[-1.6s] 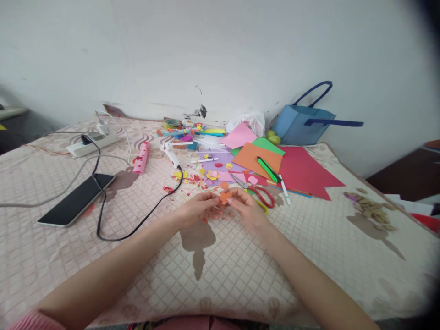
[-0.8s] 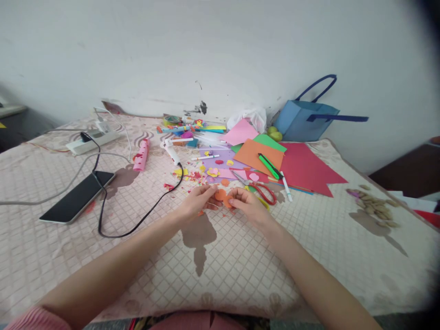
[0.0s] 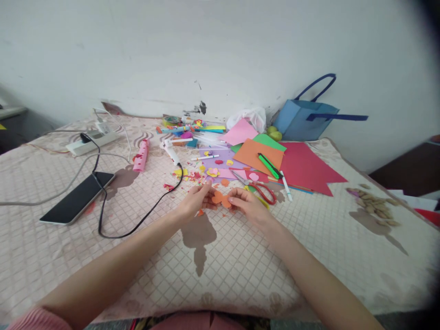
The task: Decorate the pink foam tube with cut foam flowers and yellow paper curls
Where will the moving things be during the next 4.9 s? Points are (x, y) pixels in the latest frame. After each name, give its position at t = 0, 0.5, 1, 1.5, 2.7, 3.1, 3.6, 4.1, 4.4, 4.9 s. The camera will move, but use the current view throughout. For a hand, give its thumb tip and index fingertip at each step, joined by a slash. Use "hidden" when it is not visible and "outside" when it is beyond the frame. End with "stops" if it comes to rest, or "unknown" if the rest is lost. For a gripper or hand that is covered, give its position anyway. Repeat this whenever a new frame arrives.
left hand: (215, 180)/(218, 195) (223, 195)/(218, 198) (225, 198)/(221, 202) (222, 190)/(221, 195) (225, 201)/(221, 204) (223, 192)/(220, 200) (223, 193)/(222, 202) (227, 200)/(221, 205) (224, 193)/(221, 202) (225, 194)/(221, 203)
right hand: (228, 200)/(229, 200) (232, 191)/(229, 199) (226, 201)/(226, 196) (226, 200)/(228, 203) (229, 197)/(228, 202) (227, 199)/(229, 202) stops

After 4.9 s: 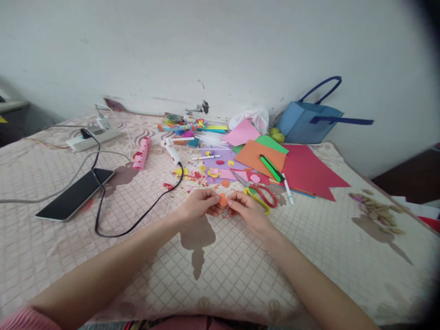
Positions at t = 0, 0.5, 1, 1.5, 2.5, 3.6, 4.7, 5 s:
orange foam flower: (223, 200) (224, 201) (222, 200) (223, 202) (221, 195) (211, 190) stops
left hand: (225, 196)/(221, 204) (226, 197)/(220, 205) (228, 203)/(220, 207) (226, 200)/(220, 206) (223, 195)/(217, 199) (210, 192)/(207, 197) stops
right hand: (227, 201)/(229, 205) (229, 198)/(229, 206) (226, 201)/(227, 206) (227, 201)/(228, 206) (227, 194)/(227, 200) (220, 190)/(220, 196) (214, 197)/(218, 203) (230, 189)/(233, 194)

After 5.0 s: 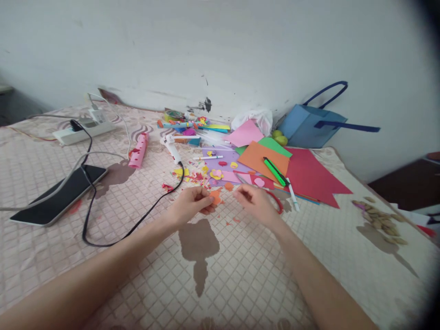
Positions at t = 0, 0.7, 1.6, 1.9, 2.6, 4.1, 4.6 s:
red and yellow scissors: (261, 192) (266, 197) (242, 201) (243, 199) (228, 177) (261, 193) (261, 193)
orange foam flower: (215, 197) (214, 196) (223, 208) (223, 209) (218, 193) stops
orange foam flower: hidden hidden (214, 198) (214, 198) (211, 215) (207, 190) (208, 185)
left hand: (217, 199)/(212, 203) (215, 196)/(212, 202) (221, 198)/(219, 210) (224, 209)/(217, 214) (222, 223)/(217, 230) (209, 196)/(209, 193) (209, 189)/(207, 187)
right hand: (237, 194)/(239, 200) (259, 196)/(266, 197) (226, 210)/(230, 206) (227, 208)/(230, 205) (222, 185)/(225, 182) (261, 196)/(265, 190) (259, 197)/(262, 189)

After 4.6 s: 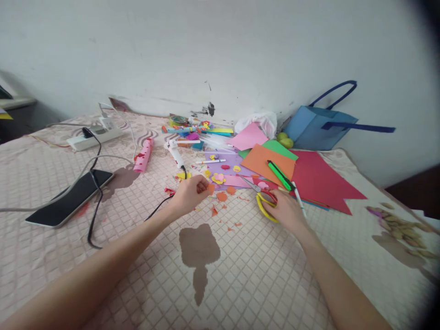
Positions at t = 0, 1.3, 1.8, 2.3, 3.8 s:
left hand: (211, 193)/(208, 191) (205, 198)/(206, 192) (215, 207)/(216, 206) (220, 208)/(218, 208) (222, 212)/(220, 207)
right hand: (263, 201)/(266, 193) (223, 214)/(221, 213) (220, 207)/(221, 209) (224, 209)/(223, 211) (222, 212)/(224, 209)

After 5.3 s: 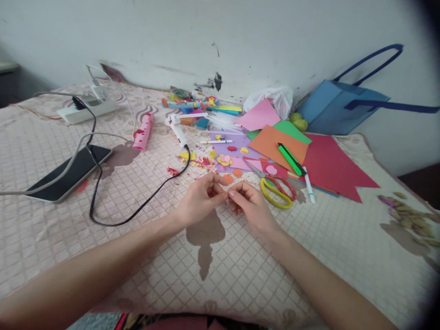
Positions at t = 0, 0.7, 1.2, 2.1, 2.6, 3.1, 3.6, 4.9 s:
left hand: (229, 197)/(227, 185) (231, 197)/(228, 184) (230, 194)/(227, 188) (230, 197)/(226, 187) (232, 198)/(227, 184) (233, 200)/(231, 191) (228, 197)/(226, 201) (232, 197)/(227, 204)
right hand: (230, 191)/(232, 197) (231, 189)/(235, 198) (232, 189)/(234, 197) (232, 189)/(234, 197) (228, 192)/(232, 200) (236, 198)/(230, 199) (237, 198)/(231, 197) (232, 197)/(231, 201)

